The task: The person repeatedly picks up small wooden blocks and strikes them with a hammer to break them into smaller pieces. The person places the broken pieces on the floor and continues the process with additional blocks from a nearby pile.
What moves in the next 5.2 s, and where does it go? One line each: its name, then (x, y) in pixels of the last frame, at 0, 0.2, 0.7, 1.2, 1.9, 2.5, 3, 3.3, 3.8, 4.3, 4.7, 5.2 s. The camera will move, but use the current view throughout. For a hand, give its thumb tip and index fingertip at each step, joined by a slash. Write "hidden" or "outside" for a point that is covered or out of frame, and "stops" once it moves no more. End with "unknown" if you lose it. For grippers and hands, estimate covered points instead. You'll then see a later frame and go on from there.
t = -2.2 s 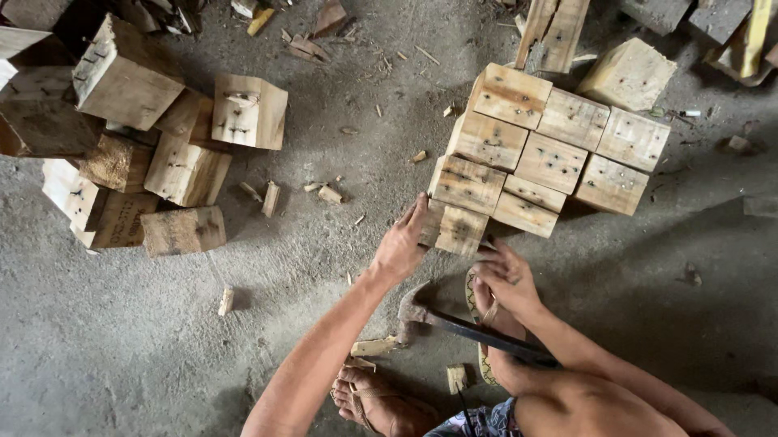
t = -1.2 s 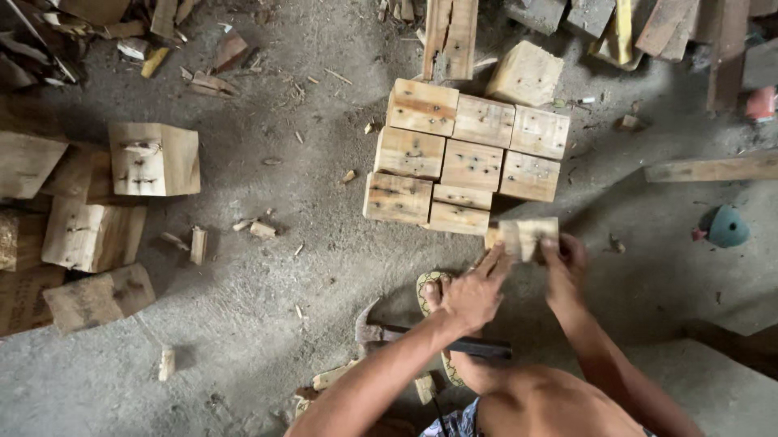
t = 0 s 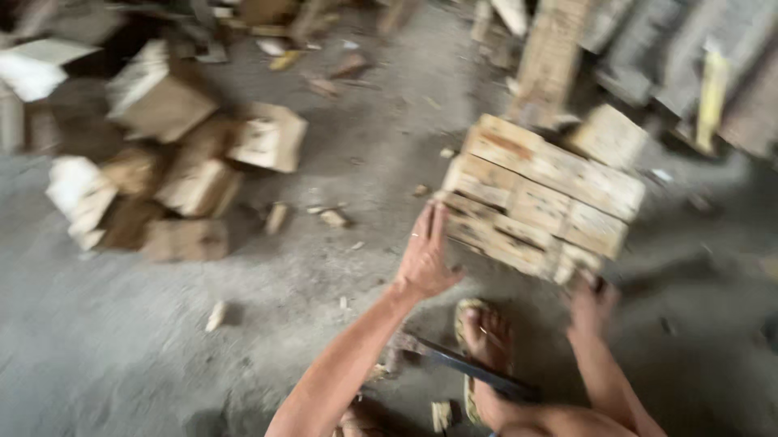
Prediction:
small wooden block with a darker strip: (576, 265) (548, 256) (548, 256) (548, 256) (548, 256) (548, 256) (548, 256) (548, 256) (548, 256) (548, 256) (548, 256) hidden
pale wooden block with nails and a knot: (267, 136) (267, 136) (267, 136) (292, 145) (292, 254) (307, 245) (295, 258) (253, 261) (237, 258) (265, 261) (256, 271) (209, 250)
claw hammer with black handle: (447, 359) (447, 359) (420, 339) (428, 338) (394, 295) (433, 303) (427, 300) (430, 296) (435, 294) (429, 297) (431, 293) (428, 299)
left hand: (463, 271)/(438, 205) (410, 248)/(388, 200) (290, 180)/(250, 150) (305, 170)/(265, 131) (301, 283)/(267, 236) (272, 242)/(312, 243) (270, 264)/(299, 267) (294, 282)/(219, 275) (194, 276)/(225, 258) (226, 270)/(267, 253) (285, 289)/(225, 271) (171, 267)/(209, 243)
right hand: (585, 265)/(593, 270) (530, 288)/(547, 278) (449, 342)/(448, 315) (453, 341)/(452, 315) (436, 301)/(431, 285) (449, 314)/(455, 284) (449, 314)/(454, 276) (453, 315)/(455, 274) (451, 305)/(457, 274) (449, 310)/(453, 277) (451, 308)/(457, 275) (439, 300)/(443, 260)

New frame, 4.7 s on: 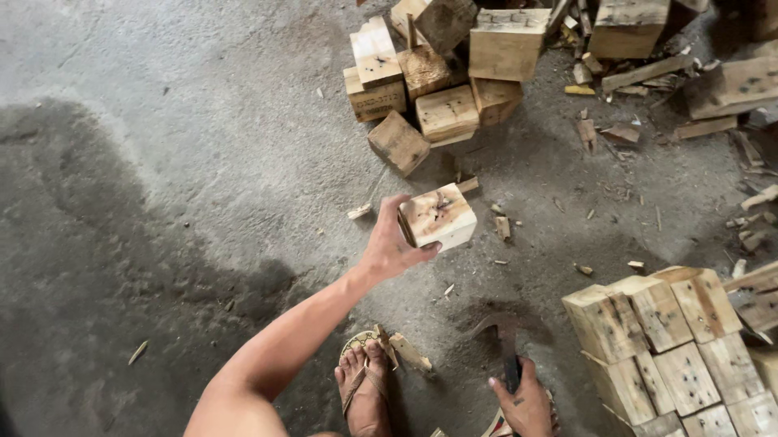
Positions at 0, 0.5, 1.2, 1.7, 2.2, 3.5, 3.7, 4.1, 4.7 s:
pale wooden block with nails and a knot: (436, 220) (399, 171) (400, 149) (401, 147) (405, 147) stops
claw hammer with black handle: (511, 357) (517, 359) (551, 287) (544, 164) (451, 173) (452, 155) (483, 141) (456, 157) (500, 131)
left hand: (435, 250)/(406, 197) (362, 157)/(396, 166) (388, 147)/(362, 148) (417, 172)/(365, 132) (421, 179)/(374, 143) (423, 175)/(376, 144) (422, 173)/(376, 142) (422, 177)/(384, 147) (421, 174)/(375, 141)
right hand: (495, 380)/(520, 361) (494, 366)/(525, 340) (540, 313)/(541, 300) (521, 205)/(531, 189) (438, 181)/(453, 170) (446, 157)/(467, 155) (467, 148)/(483, 139) (436, 158)/(459, 143) (467, 137)/(484, 120)

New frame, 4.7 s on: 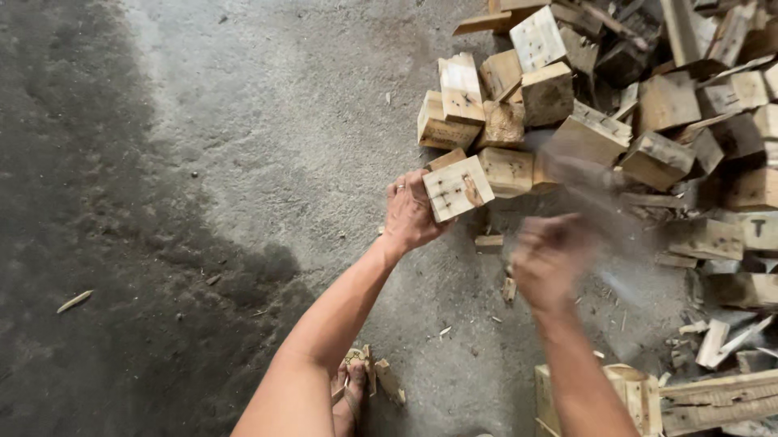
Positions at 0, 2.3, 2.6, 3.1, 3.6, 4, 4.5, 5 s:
pale wooden block with nails and a knot: (457, 188) (446, 184) (450, 209) (415, 269) (411, 269) stops
claw hammer with black handle: (574, 225) (500, 233) (530, 282) (495, 330) (472, 328) (471, 338) (480, 352) (489, 347)
left hand: (451, 216)/(426, 171) (451, 211)/(419, 169) (438, 240)/(431, 181) (406, 284)/(432, 233) (405, 284)/(425, 233) (399, 288)/(422, 234) (404, 273)/(424, 232) (402, 280)/(423, 238)
right hand: (542, 218)/(559, 207) (487, 233)/(506, 232) (518, 289)/(523, 285) (472, 332)/(486, 328) (451, 329)/(455, 331) (451, 343)/(455, 344) (454, 342)/(453, 352) (463, 339)/(471, 344)

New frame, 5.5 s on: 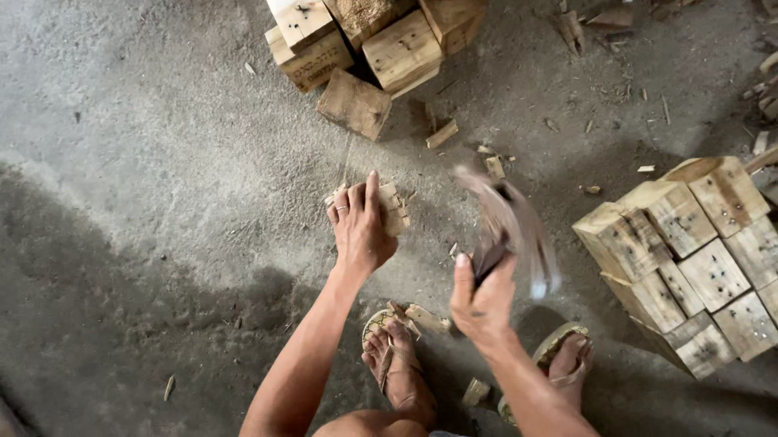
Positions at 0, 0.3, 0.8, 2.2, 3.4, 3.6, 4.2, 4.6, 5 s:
pale wooden block with nails and a knot: (382, 210) (378, 211) (378, 213) (376, 213) (338, 107) (355, 82) (350, 89) (353, 91) (342, 85)
claw hammer with black handle: (491, 249) (450, 270) (446, 265) (451, 259) (498, 204) (513, 158) (411, 122) (553, 85) (473, 142)
left hand: (381, 219)/(370, 170) (383, 230)/(369, 170) (381, 232)/(371, 174) (381, 243)/(364, 190) (365, 133)/(295, 111) (374, 121)/(313, 80) (375, 124)/(316, 90) (376, 127)/(311, 90) (356, 117)/(322, 97)
right hand: (460, 263)/(474, 259) (435, 272)/(452, 267) (431, 267)/(448, 262) (444, 274)/(460, 262) (484, 209)/(491, 216) (499, 176)/(503, 177) (401, 145)/(424, 127) (513, 87)/(510, 50) (461, 148)/(471, 154)

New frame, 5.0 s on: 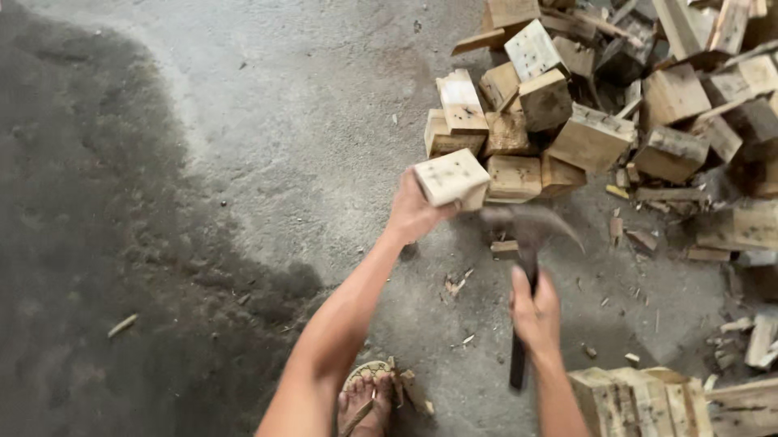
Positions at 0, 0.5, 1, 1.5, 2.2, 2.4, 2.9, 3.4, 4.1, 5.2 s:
pale wooden block with nails and a knot: (452, 180) (426, 207) (386, 198) (394, 177) (471, 185) (464, 187) (463, 190) (469, 187) (470, 187) (417, 246)
claw hammer with black handle: (526, 273) (510, 345) (503, 343) (502, 344) (503, 346) (538, 309) (507, 220) (669, 216) (677, 231) hidden
left hand: (450, 206)/(430, 177) (393, 199)/(433, 211) (396, 230)/(347, 186) (389, 196)/(385, 178) (457, 217)/(445, 153) (460, 216)/(442, 159) (459, 227)/(448, 168) (461, 222)/(450, 166) (461, 219)/(444, 165) (396, 239)/(415, 203)
right hand: (517, 272)/(518, 280) (502, 333)/(499, 343) (496, 335)/(493, 345) (495, 339)/(493, 350) (497, 337)/(496, 343) (527, 318)/(528, 318) (497, 228)/(516, 229) (688, 210)/(690, 188) (657, 219)/(669, 197) unknown

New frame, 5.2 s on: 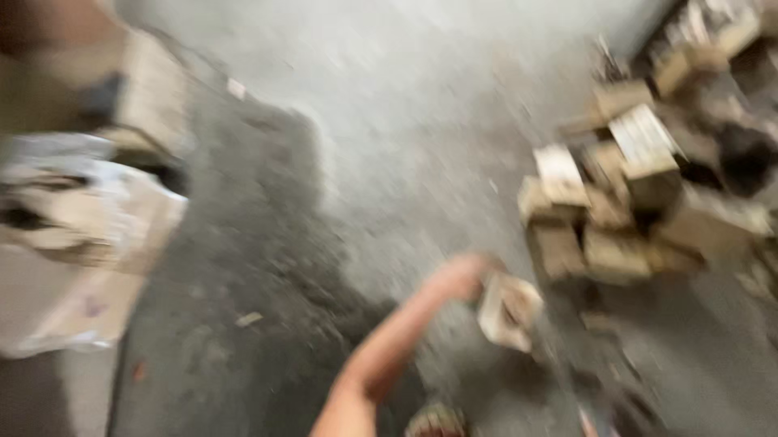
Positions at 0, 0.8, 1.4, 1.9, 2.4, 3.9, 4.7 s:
pale wooden block with nails and a knot: (509, 311) (513, 316) (517, 328) (528, 351) (528, 346) (515, 313) (522, 316)
claw hammer with black handle: hidden outside outside outside (687, 410) (566, 375) (656, 376)
left hand: (489, 300)/(511, 269) (482, 298)/(493, 310) (505, 353)/(492, 305) (517, 382)/(506, 327) (516, 374)/(510, 323) (511, 343)/(496, 294) (514, 346)/(511, 298)

